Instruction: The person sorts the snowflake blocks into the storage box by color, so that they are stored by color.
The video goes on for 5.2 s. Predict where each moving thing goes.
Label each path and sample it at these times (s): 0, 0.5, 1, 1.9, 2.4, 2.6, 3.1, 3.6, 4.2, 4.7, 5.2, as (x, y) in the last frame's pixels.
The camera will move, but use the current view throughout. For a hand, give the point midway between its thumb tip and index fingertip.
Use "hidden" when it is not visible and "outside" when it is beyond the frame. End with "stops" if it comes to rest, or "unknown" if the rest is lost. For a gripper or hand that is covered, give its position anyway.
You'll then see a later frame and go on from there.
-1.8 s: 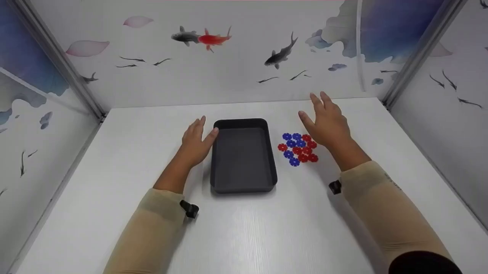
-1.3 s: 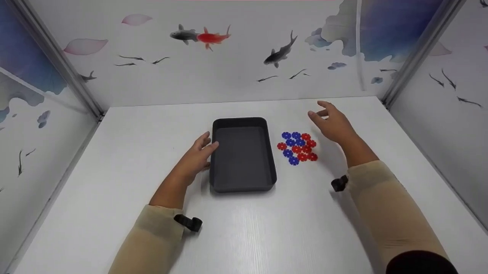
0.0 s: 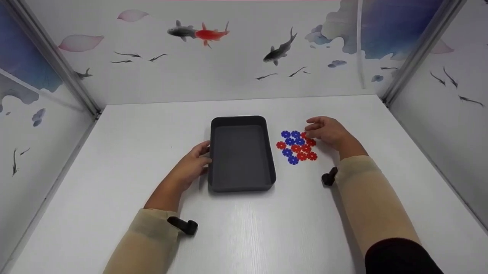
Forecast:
red snowflake block: (304, 135) (304, 136) (305, 133) (278, 122) (245, 119) (234, 115) (225, 119) (222, 129) (220, 132) stops
right hand: (309, 130) (307, 132) (307, 130) (284, 115) (249, 112) (240, 110) (231, 114) (230, 126) (230, 126) (229, 115) (250, 103)

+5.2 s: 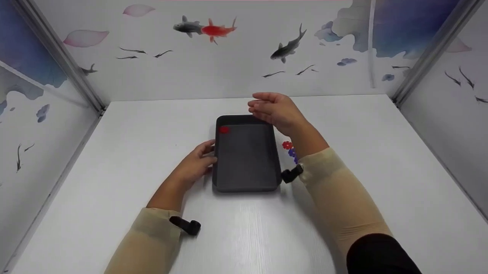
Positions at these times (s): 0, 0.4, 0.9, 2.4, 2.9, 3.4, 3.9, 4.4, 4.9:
red snowflake block: (318, 143) (318, 143) (318, 143) (318, 143) (319, 142) (322, 138) (304, 121) (268, 116) (242, 111)
right hand: (257, 102) (286, 108) (313, 114) (321, 142) (321, 143) (324, 136) (308, 119) (273, 113) (246, 109)

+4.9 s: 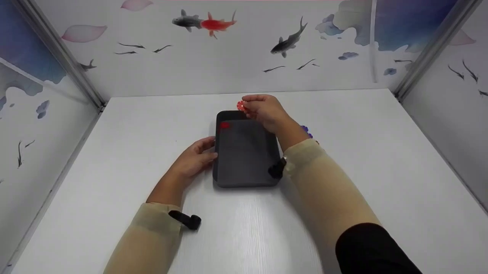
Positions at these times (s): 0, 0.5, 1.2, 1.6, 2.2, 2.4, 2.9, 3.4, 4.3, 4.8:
red snowflake block: (242, 106) (234, 118) (235, 123) stops
right hand: (246, 104) (240, 114) (242, 121) (243, 120) (239, 105) (249, 104) (294, 116) (321, 129) (323, 150) (322, 151)

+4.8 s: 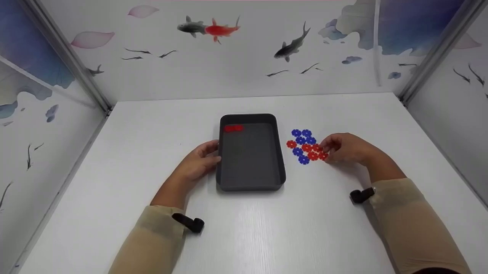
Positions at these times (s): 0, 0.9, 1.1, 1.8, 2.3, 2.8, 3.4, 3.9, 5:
red snowflake block: (323, 156) (324, 157) (326, 156) (301, 139) (257, 119) (244, 114) (245, 124) (247, 126) (248, 128)
right hand: (325, 155) (327, 159) (328, 159) (305, 136) (263, 116) (250, 110) (253, 119) (255, 121) (254, 102)

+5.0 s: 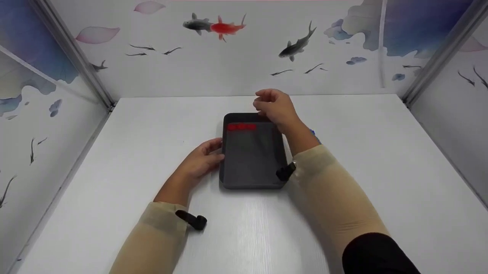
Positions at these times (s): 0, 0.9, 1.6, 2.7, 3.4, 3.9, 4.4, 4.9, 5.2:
red snowflake block: (321, 148) (321, 148) (321, 148) (321, 147) (318, 140) (279, 121) (261, 116) (257, 121) (258, 122)
right hand: (259, 101) (317, 122) (322, 142) (322, 148) (319, 137) (284, 116) (267, 111) (265, 116) (267, 117)

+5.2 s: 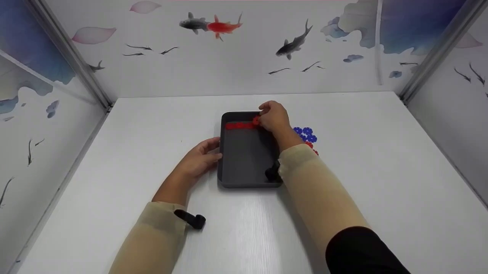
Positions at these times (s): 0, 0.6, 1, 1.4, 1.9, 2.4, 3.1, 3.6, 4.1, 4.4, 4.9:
red snowflake block: (316, 152) (316, 152) (316, 152) (316, 152) (316, 152) (316, 152) (316, 152) (312, 153) (315, 156) (311, 151) (278, 131)
right hand: (264, 116) (264, 116) (266, 114) (265, 104) (289, 104) (309, 128) (316, 149) (316, 153) (317, 155) (313, 149) (281, 129)

